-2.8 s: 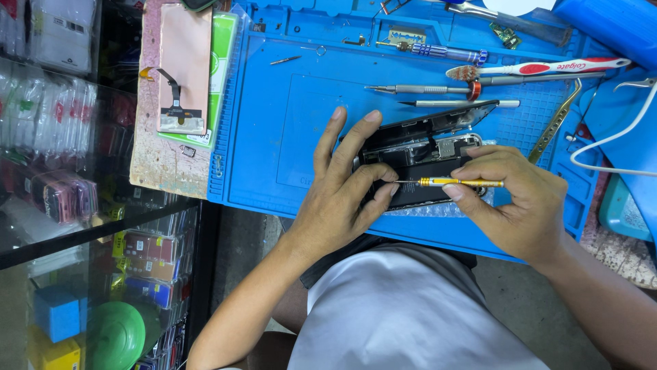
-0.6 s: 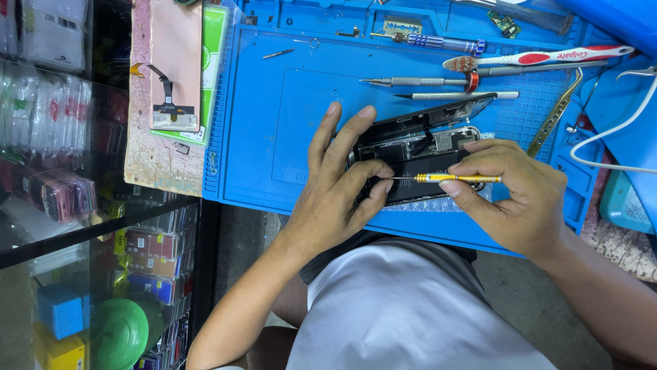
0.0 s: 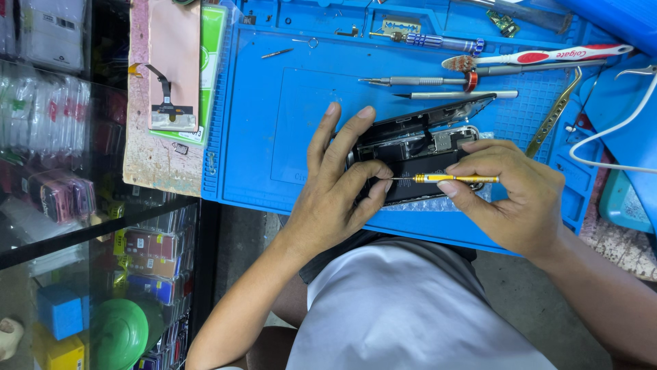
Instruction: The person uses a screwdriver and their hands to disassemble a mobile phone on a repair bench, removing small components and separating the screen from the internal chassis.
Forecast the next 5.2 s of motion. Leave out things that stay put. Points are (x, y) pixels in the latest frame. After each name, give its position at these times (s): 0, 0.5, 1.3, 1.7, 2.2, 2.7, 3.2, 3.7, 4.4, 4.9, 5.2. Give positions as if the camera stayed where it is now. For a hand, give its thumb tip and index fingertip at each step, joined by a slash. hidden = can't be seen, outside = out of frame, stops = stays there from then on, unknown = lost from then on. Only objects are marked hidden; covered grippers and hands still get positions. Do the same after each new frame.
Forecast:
gold precision screwdriver: (450, 179) (450, 178) (497, 162) (471, 159) (472, 160) stops
right hand: (442, 184)/(460, 168) (444, 185)/(460, 169) (482, 167)/(519, 144) (459, 161)/(488, 146) (462, 158)/(485, 149) (463, 155)/(488, 154) (461, 157)/(486, 156) (458, 158)/(484, 157) (457, 163)/(484, 160) stops

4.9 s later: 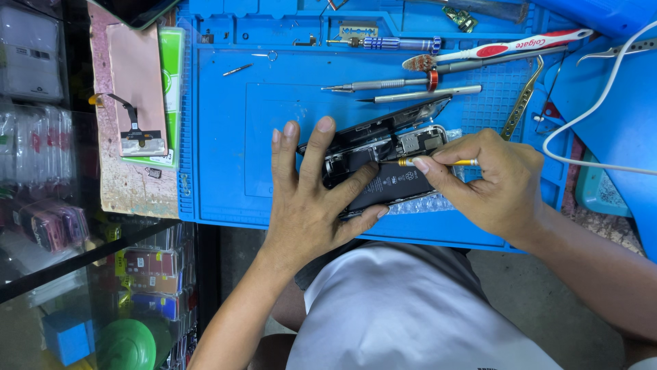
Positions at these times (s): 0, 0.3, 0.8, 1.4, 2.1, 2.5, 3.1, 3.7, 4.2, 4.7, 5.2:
gold precision screwdriver: (439, 161) (439, 161) (439, 164) (435, 160) (435, 159) (434, 158) (434, 161) (433, 161) (427, 175) (429, 160) (424, 156)
left hand: (386, 211)/(371, 171) (386, 212)/(370, 169) (386, 211)/(372, 170) (385, 205)/(371, 164) (384, 205)/(370, 167) (384, 205)/(369, 169) (384, 205)/(370, 166) (384, 208)/(371, 168) (370, 187)/(360, 167) (363, 191)/(363, 182) (362, 189)/(367, 176)
right hand: (422, 162)/(450, 156) (422, 164)/(450, 157) (421, 165)/(450, 158) (420, 162)/(445, 154) (424, 164)/(447, 153) (422, 163)/(446, 152) (423, 163)/(447, 154) (420, 163)/(444, 154) (420, 179)/(441, 169) (421, 164)/(441, 156) (413, 158)/(433, 151)

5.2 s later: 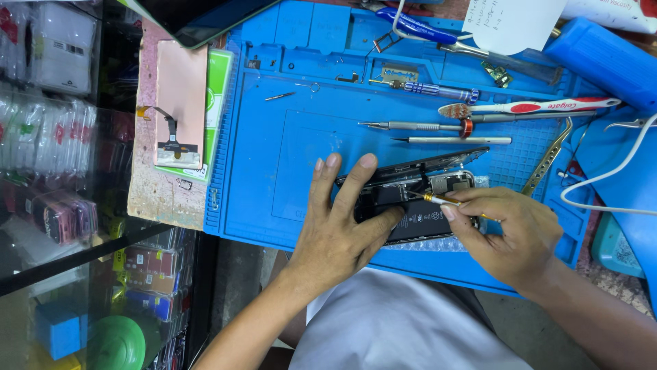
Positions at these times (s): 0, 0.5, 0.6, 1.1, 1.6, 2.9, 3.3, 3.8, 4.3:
gold precision screwdriver: (457, 206) (458, 209) (458, 209) (458, 208) hidden (453, 238) (450, 238) (537, 223) (523, 229)
left hand: (391, 227)/(399, 217) (391, 226)/(398, 214) (392, 226)/(398, 216) (392, 225)/(398, 215) (391, 220)/(399, 210) (388, 227)/(385, 223) (390, 229)/(386, 225) (395, 246)/(389, 238) (398, 257)/(395, 248)
right hand: (445, 205)/(467, 203) (449, 205)/(473, 206) (448, 205)/(472, 206) (449, 207)/(472, 207) outside (442, 244)/(473, 237) (442, 246)/(469, 241) (576, 245)/(572, 239) (540, 245)/(547, 238)

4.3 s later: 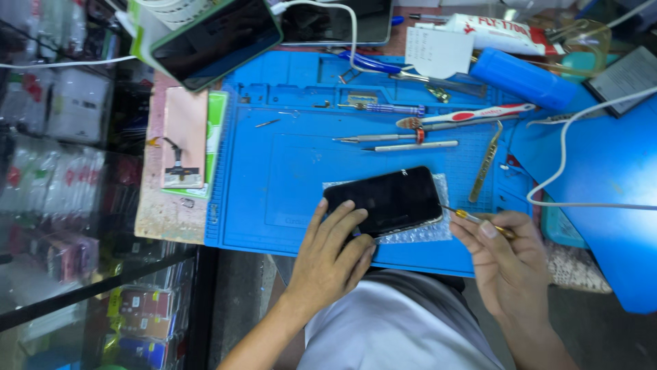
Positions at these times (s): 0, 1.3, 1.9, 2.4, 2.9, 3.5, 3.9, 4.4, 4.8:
gold precision screwdriver: (478, 221) (487, 225) (478, 223) (423, 196) (345, 126) (334, 120) stops
slim black screwdriver: hidden hidden hidden hidden hidden hidden outside (309, 132) (310, 145)
left hand: (371, 249)/(367, 240) (291, 186)/(282, 177) (292, 186)/(283, 179) (300, 189)/(292, 180) (298, 190)/(291, 180) (297, 192)/(289, 184) (287, 197)/(279, 189) (280, 172)/(278, 165) (284, 174)/(280, 167)
right hand: (489, 227)/(493, 219) (484, 221)/(494, 225) (488, 226)/(492, 225) (437, 191)/(438, 175) (339, 120)/(333, 102) outside outside (330, 107)/(337, 114) (331, 121)/(336, 129)

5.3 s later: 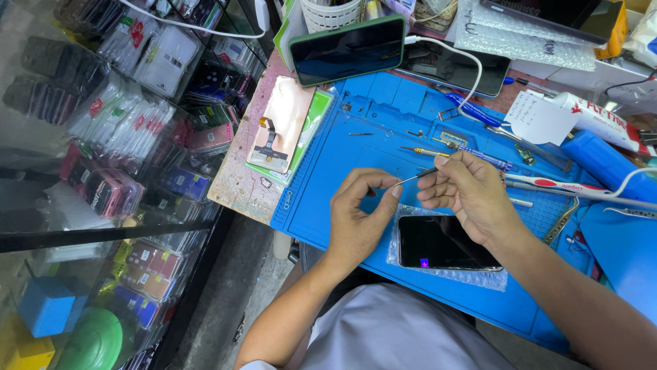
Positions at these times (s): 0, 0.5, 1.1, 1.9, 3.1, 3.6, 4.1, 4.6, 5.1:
gold precision screwdriver: (431, 153) (431, 153) (431, 153) (431, 153) (431, 153) (433, 155) (502, 271) (541, 292) (523, 261)
slim black screwdriver: (423, 174) (430, 192) (434, 191) (428, 189) hidden hidden hidden hidden hidden
left hand: (398, 190)/(393, 182) (429, 201)/(430, 192) (428, 203)/(429, 197) (418, 205)/(419, 198) (365, 201)/(359, 201) (367, 201)/(365, 191) (367, 207)/(367, 202) (370, 210)/(369, 200) (265, 206)/(261, 203)
right hand: (441, 160)/(438, 171) (426, 169)/(425, 181) (431, 168)/(429, 181) (440, 163)/(427, 173) unknown

